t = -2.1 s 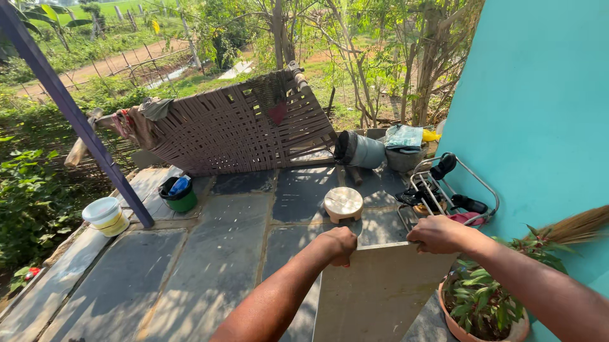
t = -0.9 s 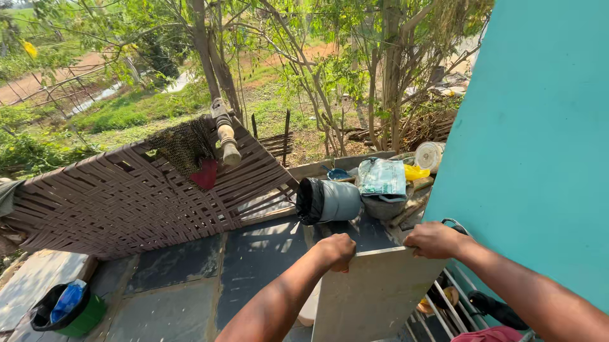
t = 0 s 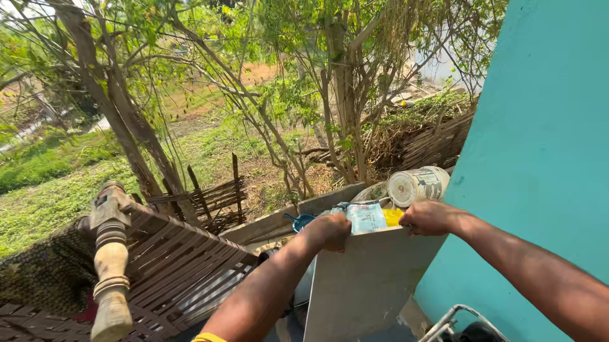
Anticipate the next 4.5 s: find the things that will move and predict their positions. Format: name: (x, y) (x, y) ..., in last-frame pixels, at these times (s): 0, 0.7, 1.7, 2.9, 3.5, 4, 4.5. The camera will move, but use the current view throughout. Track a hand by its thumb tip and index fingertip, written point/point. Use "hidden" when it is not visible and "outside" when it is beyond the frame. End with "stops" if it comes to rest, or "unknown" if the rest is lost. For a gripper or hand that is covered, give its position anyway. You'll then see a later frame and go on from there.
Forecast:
large grey-white ceramic tile with ribbed back: (366, 283) (377, 183) (430, 150) (456, 209) (456, 207) (455, 211) (458, 212)
left hand: (341, 254)/(339, 241) (362, 154)/(362, 147) (422, 121)/(422, 122) (444, 199)/(441, 197) (451, 202)/(449, 199) (448, 204)/(446, 203) (452, 210)/(448, 211)
right hand: (413, 238)/(404, 227) (412, 140)/(409, 137) (462, 109)/(463, 114) (470, 188)/(473, 189) (468, 185)/(468, 179) (466, 190)/(473, 185) (466, 195)/(481, 185)

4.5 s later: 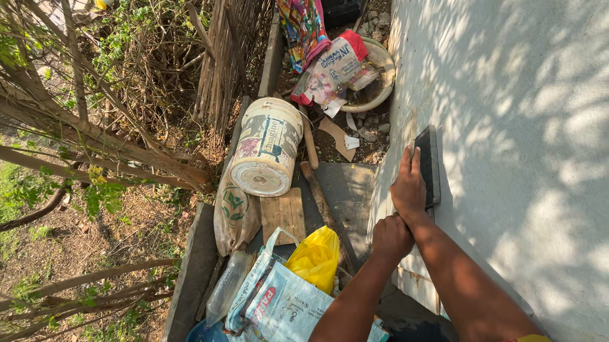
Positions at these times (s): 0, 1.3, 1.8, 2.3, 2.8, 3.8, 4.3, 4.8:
large grey-white ceramic tile with ribbed back: (386, 190) (408, 183) (402, 201) (402, 201) (402, 201) hidden hidden hidden
left hand: (412, 227)/(404, 229) (404, 231)/(394, 227) (372, 200)/(356, 172) (351, 135)/(322, 87) unknown
right hand: (402, 180)/(409, 148) (427, 191)/(439, 168) (418, 184)/(412, 148) (403, 159)/(380, 97) unknown

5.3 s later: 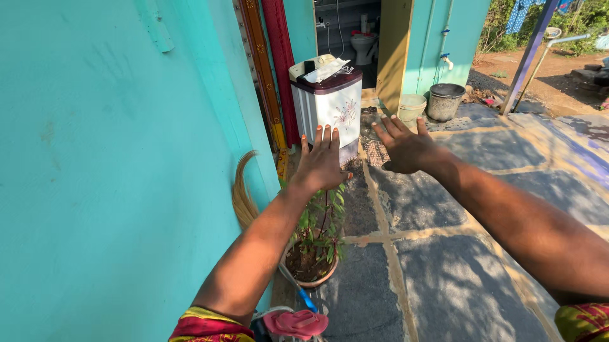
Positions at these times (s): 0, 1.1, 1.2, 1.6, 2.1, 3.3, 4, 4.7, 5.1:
left hand: (350, 177)/(333, 130) (355, 91)/(346, 68) (356, 86)/(347, 65) (367, 78)/(362, 57) (377, 62)/(371, 46) (373, 35)/(368, 24) (356, 29)/(349, 20) (344, 22)/(338, 14) (341, 19)/(336, 12)
right hand: (382, 167)/(378, 124) (379, 86)/(373, 64) (377, 81)/(373, 60) (387, 69)/(383, 51) (389, 54)/(384, 40) (383, 30)/(377, 19) (364, 24)/(357, 18) (351, 15)/(345, 8) (348, 15)/(343, 8)

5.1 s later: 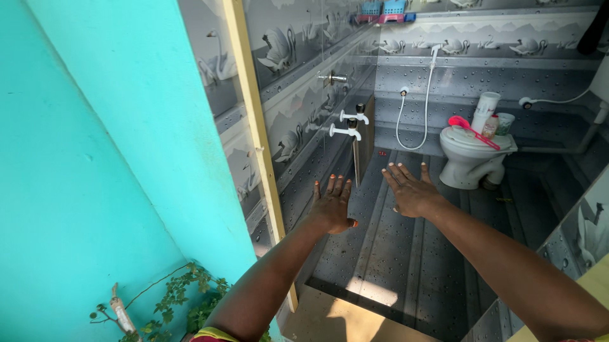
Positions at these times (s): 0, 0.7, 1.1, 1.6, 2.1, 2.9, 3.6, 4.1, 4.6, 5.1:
left hand: (356, 224)/(347, 180) (372, 148)/(369, 118) (382, 136)/(381, 108) (408, 124)/(405, 101) (447, 106)/(443, 86) (448, 74)/(447, 57) (427, 52)/(420, 35) (414, 61)/(402, 48) (394, 66)/(382, 55) (384, 82)/(371, 74)
right hand: (397, 208)/(386, 171) (391, 150)/(386, 123) (394, 133)/(392, 107) (417, 120)/(414, 97) (457, 97)/(454, 78) (460, 73)/(458, 58) (443, 53)/(434, 39) (428, 56)/(418, 45) (409, 61)/(399, 52) (394, 74)/(384, 65)

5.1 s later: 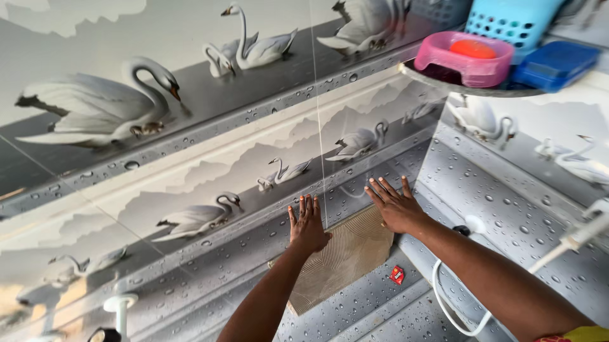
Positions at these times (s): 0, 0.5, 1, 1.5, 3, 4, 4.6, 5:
large ceramic tile with tan ribbed back: (343, 256) (343, 256) (343, 256) (338, 249) (342, 252) (364, 260) (355, 279) (328, 293)
left hand: (333, 235)/(314, 198) (332, 270)/(312, 239) (316, 290)/(299, 265) (305, 272)/(296, 249) (315, 281)/(300, 254) (347, 268)/(346, 268) (330, 286)/(335, 285) (299, 298)/(301, 298)
right hand: (383, 222)/(368, 187) (376, 242)/(363, 211) (357, 259)/(346, 236) (354, 239)/(344, 223) (360, 253)/(348, 227) (392, 236)/(388, 235) (383, 257)/(388, 260) (355, 269)/(355, 273)

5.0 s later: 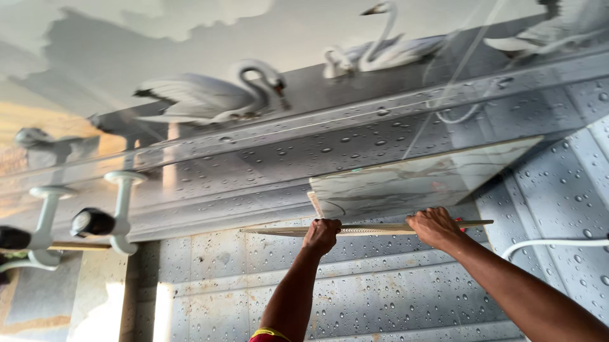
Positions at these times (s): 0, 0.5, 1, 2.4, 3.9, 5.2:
large ceramic tile with tan ribbed back: (371, 229) (308, 232) (264, 245) (232, 284) (192, 294) (208, 270)
left hand: (336, 228)/(338, 229) (272, 236)/(274, 233) (249, 244)/(243, 234) (190, 271)/(190, 275) (130, 314)/(145, 315) (188, 292)/(161, 274)
right hand: (420, 221)/(418, 226) (339, 214)/(342, 219) (267, 226)/(269, 230) (194, 282)/(204, 276) (206, 295)/(204, 287) (270, 244)/(269, 236)

